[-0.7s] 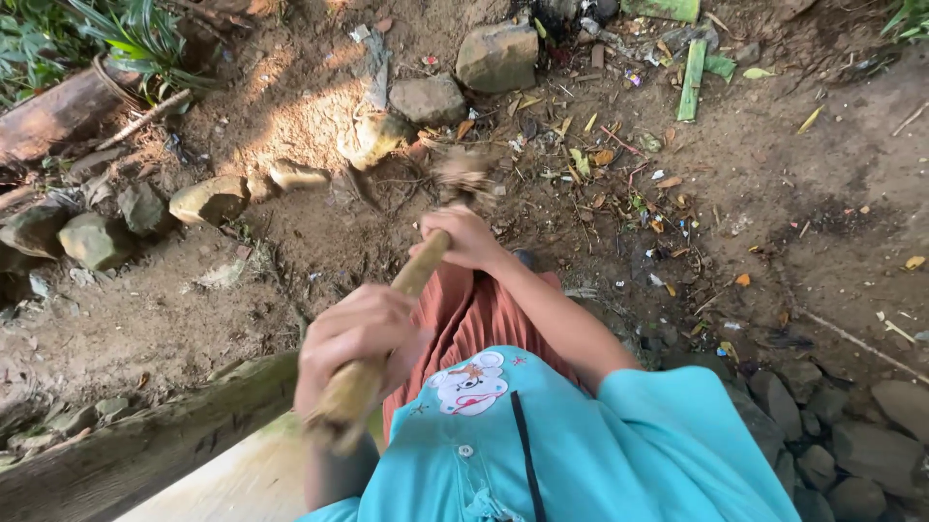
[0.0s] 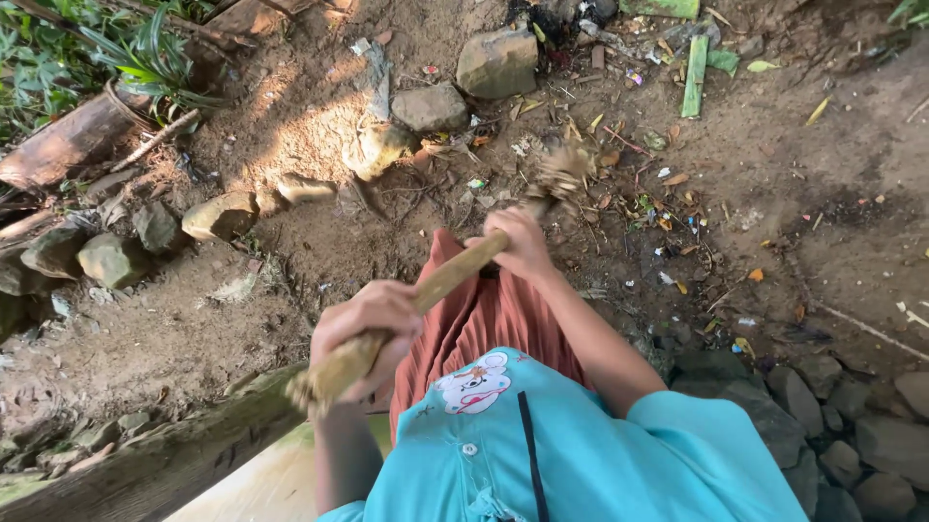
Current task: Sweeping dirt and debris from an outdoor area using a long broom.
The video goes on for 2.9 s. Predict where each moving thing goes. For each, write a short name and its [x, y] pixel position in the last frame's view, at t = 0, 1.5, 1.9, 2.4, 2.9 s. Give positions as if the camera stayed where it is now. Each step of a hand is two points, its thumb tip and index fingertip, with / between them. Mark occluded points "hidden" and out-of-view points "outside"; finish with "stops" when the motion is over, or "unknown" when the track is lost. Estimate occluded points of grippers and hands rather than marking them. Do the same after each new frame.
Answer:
long broom with bamboo handle: [462, 267] [468, 280] [450, 242] [446, 283] [485, 273]
left hand: [417, 339]/[411, 327] [408, 312]/[398, 306] [454, 311]/[456, 295] [402, 358]/[397, 345] [454, 312]/[449, 303]
right hand: [466, 243]/[493, 238] [500, 269]/[508, 263] [434, 228]/[451, 220] [461, 261]/[476, 254] [506, 271]/[511, 261]

